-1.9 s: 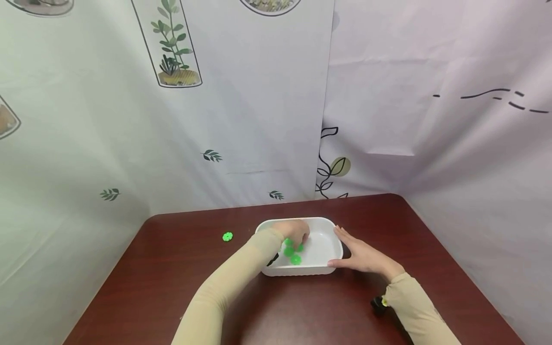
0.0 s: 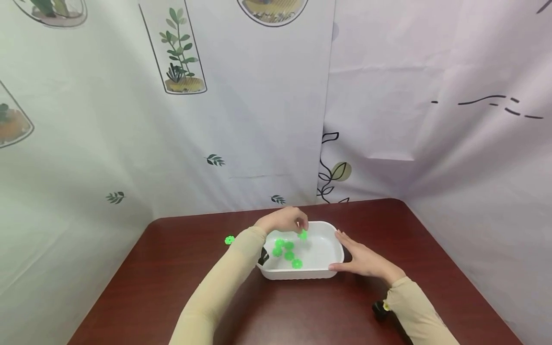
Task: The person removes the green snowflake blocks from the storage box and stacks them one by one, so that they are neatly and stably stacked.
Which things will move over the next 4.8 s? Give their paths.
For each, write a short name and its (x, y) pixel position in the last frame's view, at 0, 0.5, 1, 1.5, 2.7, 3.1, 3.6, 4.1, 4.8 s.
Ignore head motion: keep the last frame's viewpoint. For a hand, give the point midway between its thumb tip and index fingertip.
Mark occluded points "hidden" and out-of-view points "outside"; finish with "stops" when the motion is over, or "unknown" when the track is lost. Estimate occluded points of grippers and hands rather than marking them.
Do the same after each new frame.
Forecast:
green snowflake block: (304, 235) (288, 218) (260, 210) (241, 210) (229, 233) stops
left hand: (300, 234) (285, 215) (254, 207) (234, 206) (221, 230) (222, 233) stops

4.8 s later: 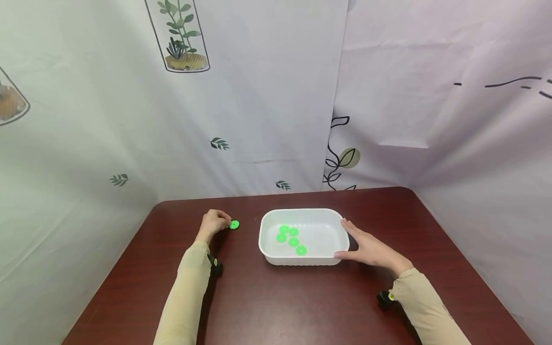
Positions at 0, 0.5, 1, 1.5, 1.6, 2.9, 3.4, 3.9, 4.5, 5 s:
green snowflake block: (301, 250) (301, 250) (301, 250) (301, 250) (301, 250) (301, 250) (303, 251) (305, 243) stops
left hand: (224, 223) (224, 224) (225, 222) (233, 210) (237, 207) (301, 239) (302, 250) (303, 243) (307, 247) (305, 247)

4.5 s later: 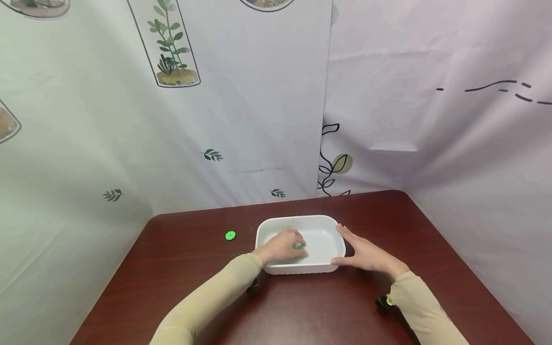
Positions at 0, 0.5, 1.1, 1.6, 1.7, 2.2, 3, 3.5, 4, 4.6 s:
green snowflake block: (299, 245) (299, 247) (300, 249) (301, 249) (301, 249) (303, 250) (300, 244) (282, 223) (253, 213) (231, 218)
left hand: (303, 253) (301, 254) (297, 254) (298, 254) (298, 254) (299, 255) (296, 244) (276, 225) (245, 212) (221, 216)

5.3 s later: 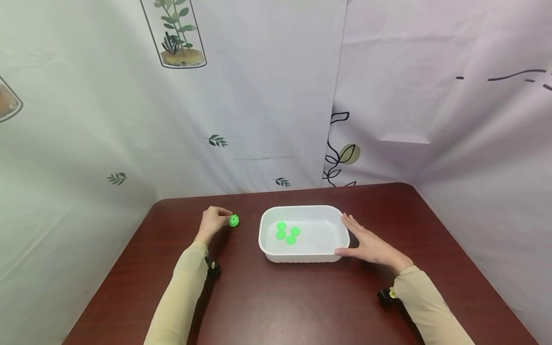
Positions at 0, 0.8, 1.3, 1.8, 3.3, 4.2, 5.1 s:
left hand: (225, 217) (224, 220) (228, 220) (231, 224) (230, 226) (281, 224) (287, 241)

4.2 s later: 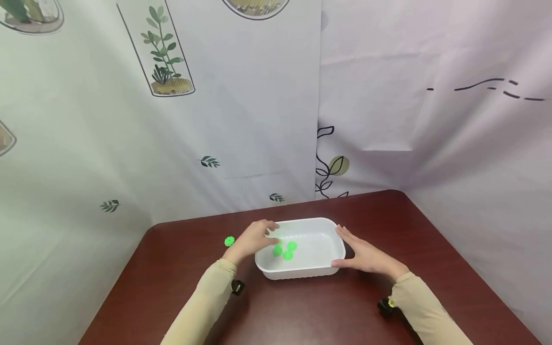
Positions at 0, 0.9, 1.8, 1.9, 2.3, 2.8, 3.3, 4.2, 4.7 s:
green snowflake block: (288, 255) (288, 255) (287, 252) (287, 252) (287, 252) (290, 247) (286, 229) (230, 225) (228, 233)
left hand: (275, 237) (283, 254) (287, 259) (286, 259) (286, 258) (285, 246) (281, 229) (223, 221) (219, 230)

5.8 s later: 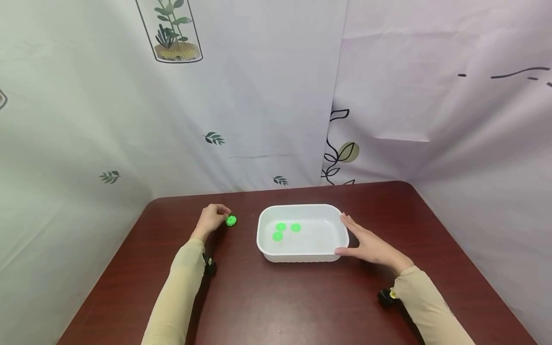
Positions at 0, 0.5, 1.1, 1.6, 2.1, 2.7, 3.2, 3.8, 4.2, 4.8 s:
left hand: (222, 216) (228, 216) (232, 222) (228, 223) (229, 224) (242, 201) (264, 198) (288, 218) (295, 227) (295, 234)

